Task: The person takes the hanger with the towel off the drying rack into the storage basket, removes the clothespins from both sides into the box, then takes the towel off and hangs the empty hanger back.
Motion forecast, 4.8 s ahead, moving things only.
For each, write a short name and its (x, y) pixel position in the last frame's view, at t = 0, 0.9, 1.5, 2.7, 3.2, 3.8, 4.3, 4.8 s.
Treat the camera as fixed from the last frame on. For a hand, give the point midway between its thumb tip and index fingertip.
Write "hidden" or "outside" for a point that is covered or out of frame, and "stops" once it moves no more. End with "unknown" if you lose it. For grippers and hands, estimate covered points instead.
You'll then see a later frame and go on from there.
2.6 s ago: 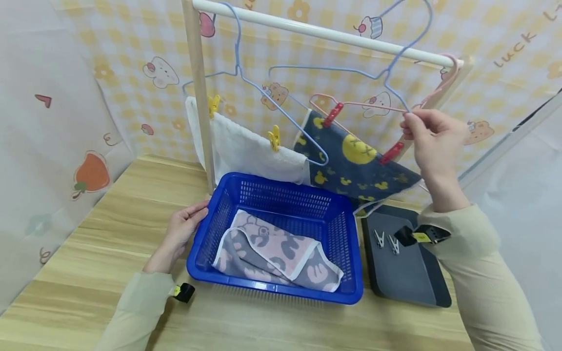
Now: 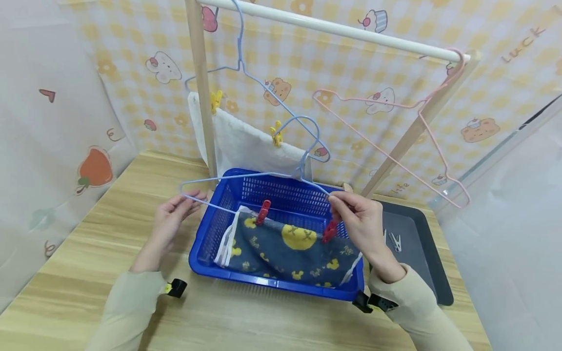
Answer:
blue wire hanger: (299, 177) (289, 207) (284, 193) hidden (282, 186) stops
red clothespin: (330, 230) (327, 263) (325, 242) (326, 233) (346, 225) (407, 238) (412, 244) (411, 246)
red clothespin: (263, 212) (259, 250) (263, 234) hidden (262, 226) stops
left hand: (193, 195) (190, 229) (195, 220) unknown
right hand: (327, 198) (313, 227) (323, 215) (326, 219) (347, 212) (405, 229) (410, 241) (409, 243)

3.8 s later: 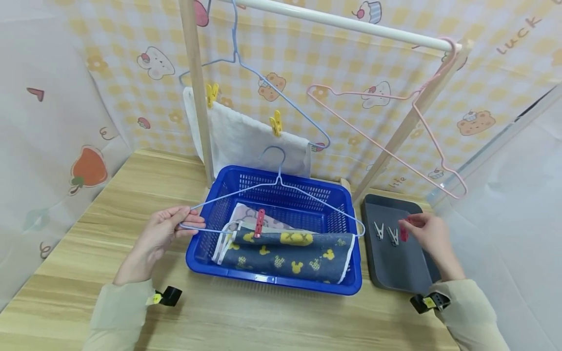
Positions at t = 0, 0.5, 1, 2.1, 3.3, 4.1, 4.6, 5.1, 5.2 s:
red clothespin: (259, 222) (260, 223) (260, 222) (262, 223) (261, 222) (259, 229) (286, 213) (346, 220) (355, 226)
right hand: (402, 222) (407, 235) (407, 236) (402, 214) (282, 212) (255, 217) (285, 205) (341, 208) (350, 210)

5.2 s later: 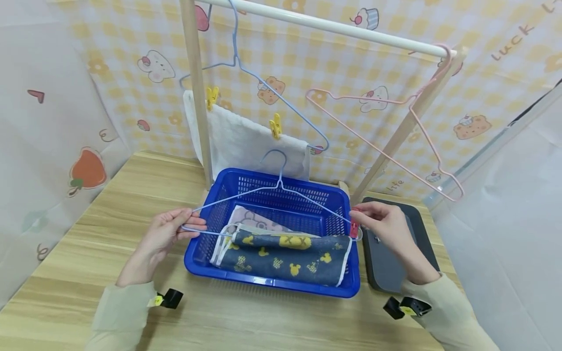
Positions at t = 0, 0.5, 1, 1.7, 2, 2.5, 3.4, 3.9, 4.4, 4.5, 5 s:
blue wire hanger: (279, 186) (279, 187) (279, 186) (279, 185) (277, 185) (273, 179) (254, 163) (253, 164) (251, 160) (254, 163) (255, 165)
blue towel with yellow mouse print: (284, 257) (285, 257) (285, 257) (284, 256) (284, 255) (281, 251) (277, 239) stops
red clothespin: (354, 228) (381, 243) (382, 263) stops
left hand: (193, 213) (193, 214) (193, 213) (193, 213) (192, 214) (186, 214) (168, 205) stops
right hand: (349, 213) (377, 235) (382, 255) (380, 254) (363, 241) (336, 238) (329, 233) (330, 237) (326, 242) (328, 227) (329, 235)

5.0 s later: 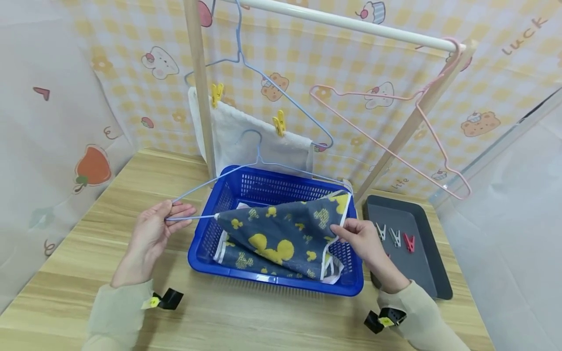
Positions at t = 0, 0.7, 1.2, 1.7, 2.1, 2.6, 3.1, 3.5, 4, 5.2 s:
blue wire hanger: (259, 162) (262, 162) (257, 160) (254, 156) (254, 158) (259, 174) (269, 189) (300, 192) (383, 195) (411, 80)
left hand: (173, 201) (175, 201) (171, 199) (169, 199) (170, 201) (163, 214) (164, 223) (187, 219) (191, 203) (205, 202)
right hand: (333, 233) (330, 226) (330, 244) (329, 251) (331, 221) (354, 200) (338, 228) (377, 234) (459, 259) (477, 158)

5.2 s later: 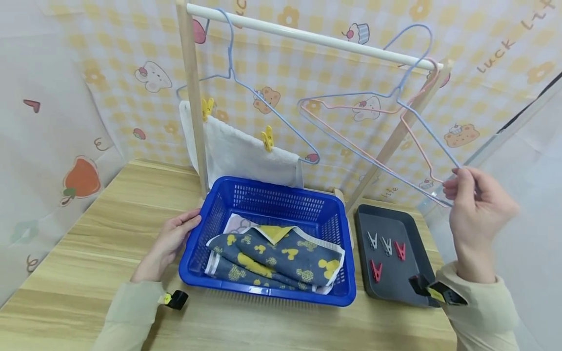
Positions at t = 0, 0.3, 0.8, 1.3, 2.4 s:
blue wire hanger: (395, 96) (362, 105) (357, 105) stops
right hand: (458, 169) (423, 165) (410, 164) (325, 135) unknown

